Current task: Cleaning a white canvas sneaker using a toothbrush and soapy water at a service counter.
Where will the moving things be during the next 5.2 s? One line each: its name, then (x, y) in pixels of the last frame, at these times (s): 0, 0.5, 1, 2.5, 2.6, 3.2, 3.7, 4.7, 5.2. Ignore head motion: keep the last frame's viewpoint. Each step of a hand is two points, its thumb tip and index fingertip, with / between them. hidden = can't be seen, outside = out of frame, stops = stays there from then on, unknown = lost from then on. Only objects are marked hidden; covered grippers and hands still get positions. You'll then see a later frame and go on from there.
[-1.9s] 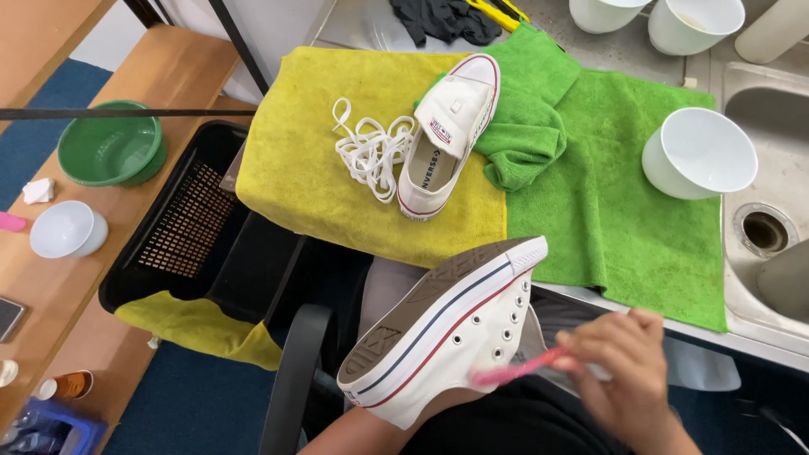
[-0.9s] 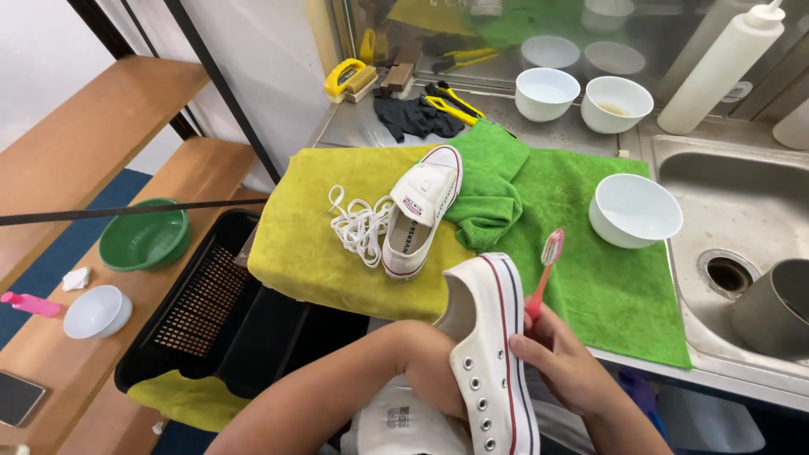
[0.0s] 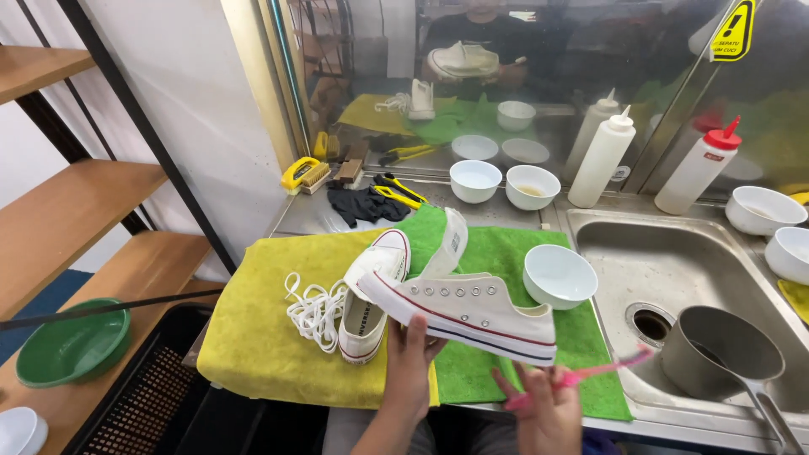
white canvas sneaker: (461, 310) (465, 340) (453, 345) (452, 353) (452, 351) (451, 351) (450, 353) (443, 328) (443, 325)
pink toothbrush: (582, 375) (592, 286) (591, 274) (490, 328) (494, 313) (481, 348) (477, 380) (602, 285) (507, 324)
left hand: (419, 317)/(406, 294) (443, 286)/(438, 288) (437, 293)/(449, 296) (441, 301)/(442, 293) (441, 300)/(442, 294) (440, 301)/(442, 294) (439, 301)/(441, 294) (422, 277)/(432, 277) (425, 272)/(439, 276)
right hand: (544, 371)/(552, 371) (615, 299)/(618, 295) (622, 293)/(618, 289) (507, 321)/(525, 322) (511, 311)/(530, 315) (498, 340)/(512, 340) (494, 366)/(509, 362) (627, 290)/(634, 296) (528, 326)/(542, 325)

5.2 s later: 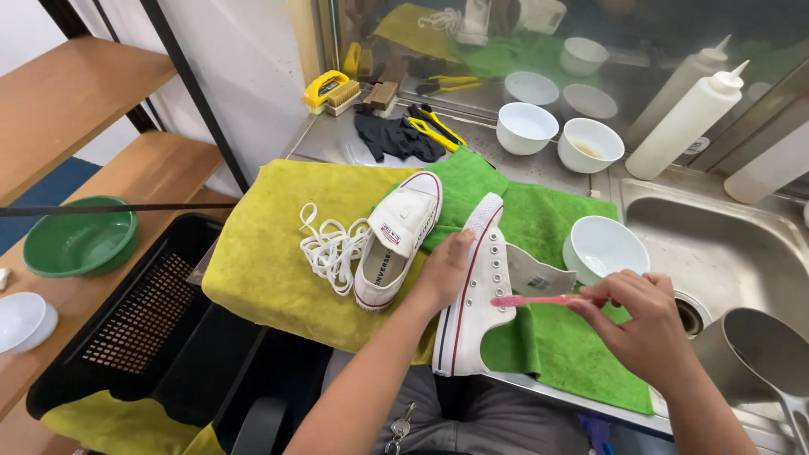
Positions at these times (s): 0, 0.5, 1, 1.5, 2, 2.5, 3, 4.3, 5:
pink toothbrush: (546, 300) (530, 274) (520, 289) (508, 322) (599, 252) (633, 264) (665, 281) (529, 304) (522, 326)
right hand: (572, 306)/(588, 308) (545, 287)/(568, 291) (535, 301)/(555, 301) (525, 322)/(543, 320) (620, 262)/(632, 266) (658, 271)/(663, 275) (685, 308)/(680, 304) (556, 311)/(571, 315) (550, 325)/(565, 326)

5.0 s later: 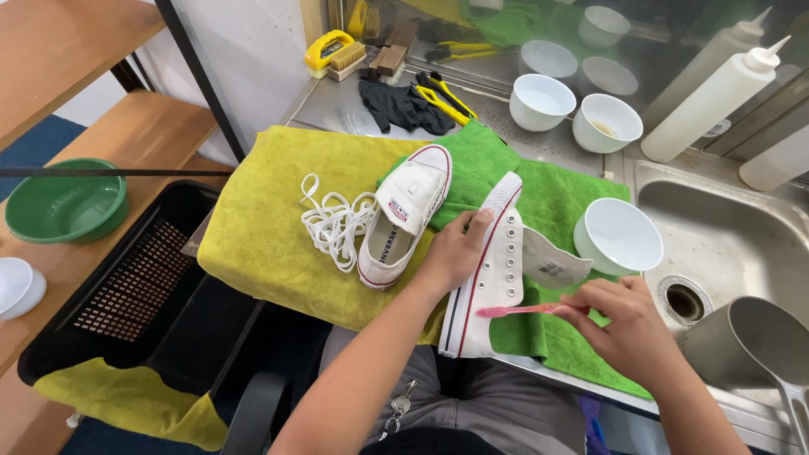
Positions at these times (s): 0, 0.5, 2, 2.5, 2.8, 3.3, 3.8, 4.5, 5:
pink toothbrush: (531, 308) (524, 318) (670, 269) (544, 324) (525, 304) (517, 297) (510, 319) (509, 341) (515, 339)
right hand: (561, 308)/(575, 311) (554, 320)/(564, 320) (691, 299)/(688, 289) (573, 324)/(581, 321) (546, 311)/(567, 316) (537, 308)/(555, 309) (534, 315)/(551, 316) (532, 329)/(545, 325) (539, 332)/(552, 328)

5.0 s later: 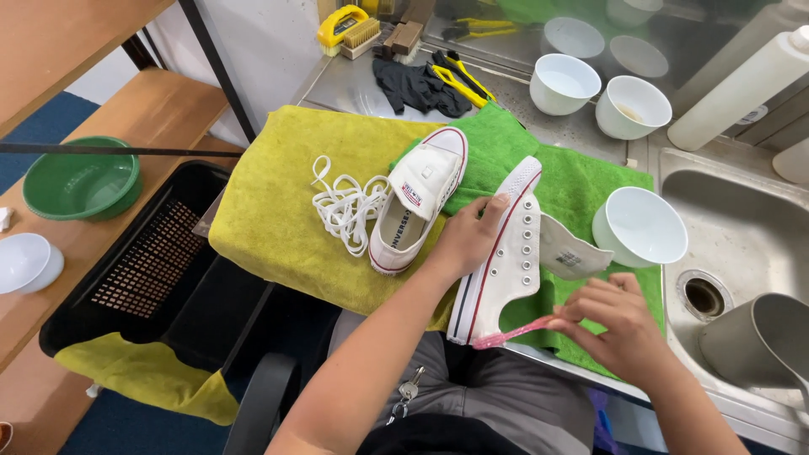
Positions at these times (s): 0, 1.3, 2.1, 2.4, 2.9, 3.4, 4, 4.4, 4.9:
pink toothbrush: (527, 329) (700, 259) (551, 304) (541, 321) (551, 302) (560, 291) (537, 336) (537, 333) (533, 317)
right hand: (552, 322)/(566, 319) (728, 292)/(723, 282) (569, 317)/(582, 316) (568, 317)/(581, 317) (579, 306)/(594, 308) (580, 304)/(594, 307) (563, 331)/(576, 327) (563, 327)/(578, 326) (563, 315)/(570, 313)

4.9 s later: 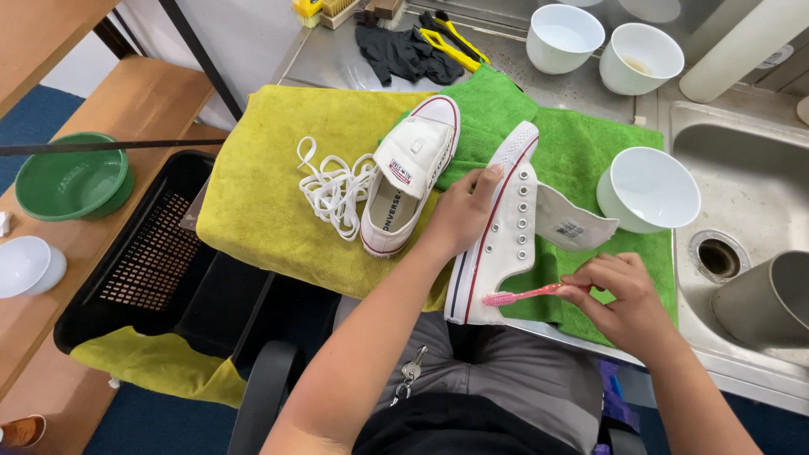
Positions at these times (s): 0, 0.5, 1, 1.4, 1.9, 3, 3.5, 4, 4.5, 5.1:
white canvas sneaker: (497, 227) (494, 229) (492, 232) (506, 212) stops
pink toothbrush: (533, 293) (702, 202) (701, 195) (716, 225) (615, 299) (565, 285) (552, 263) (555, 255) (557, 260) (548, 267)
left hand: (495, 167)/(505, 179) (494, 164)/(500, 175) (487, 168)/(494, 173) (464, 162)/(469, 153) (475, 161)/(483, 157) (477, 159)/(487, 162) (483, 154)/(492, 165) (478, 159)/(489, 161) (483, 156)/(488, 157) (483, 154)/(489, 155)
right hand: (565, 290)/(572, 287) (726, 219)/(742, 224) (733, 218)/(735, 227) (727, 261)/(720, 255) (636, 304)/(638, 306) (584, 288)/(593, 293) (571, 270)/(579, 274) (573, 267)/(581, 274) (577, 268)/(579, 274) (568, 271)/(568, 276)

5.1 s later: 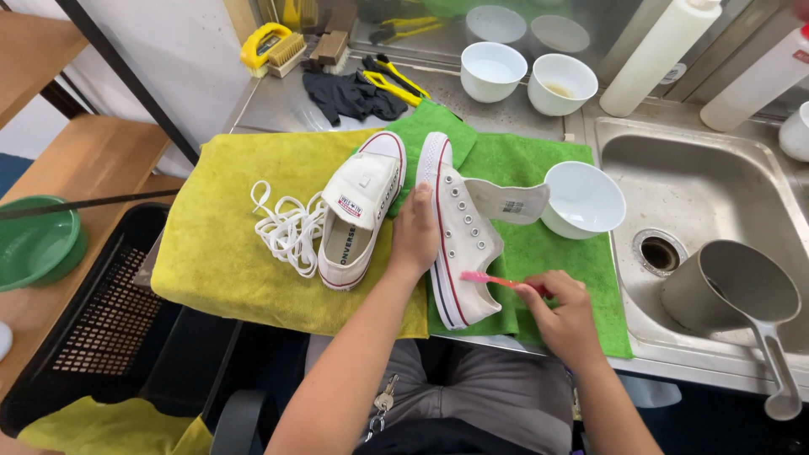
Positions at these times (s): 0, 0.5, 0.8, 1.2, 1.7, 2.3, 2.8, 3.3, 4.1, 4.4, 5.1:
pink toothbrush: (502, 282) (625, 209) (604, 207) (624, 227) (543, 284) (535, 260) (520, 299) (528, 304) (506, 274) (526, 306) (599, 212)
left hand: (424, 184)/(434, 184) (421, 193)/(427, 188) (421, 192)/(427, 189) (420, 191)/(436, 190) (420, 188)/(440, 199) (423, 184)/(440, 202) (423, 185)/(439, 203) (419, 188)/(436, 210) (420, 184)/(436, 197) (418, 188)/(437, 200) (414, 193)/(425, 192)
right hand: (519, 284)/(521, 289) (646, 220)/(659, 225) (633, 213)/(639, 214) (657, 240)/(656, 243) (564, 290)/(565, 288) (548, 268)/(552, 267) (535, 294)/(534, 293) (545, 303)/(550, 304) (524, 279)/(529, 277) (541, 306)/(545, 304) (623, 231)/(623, 229)

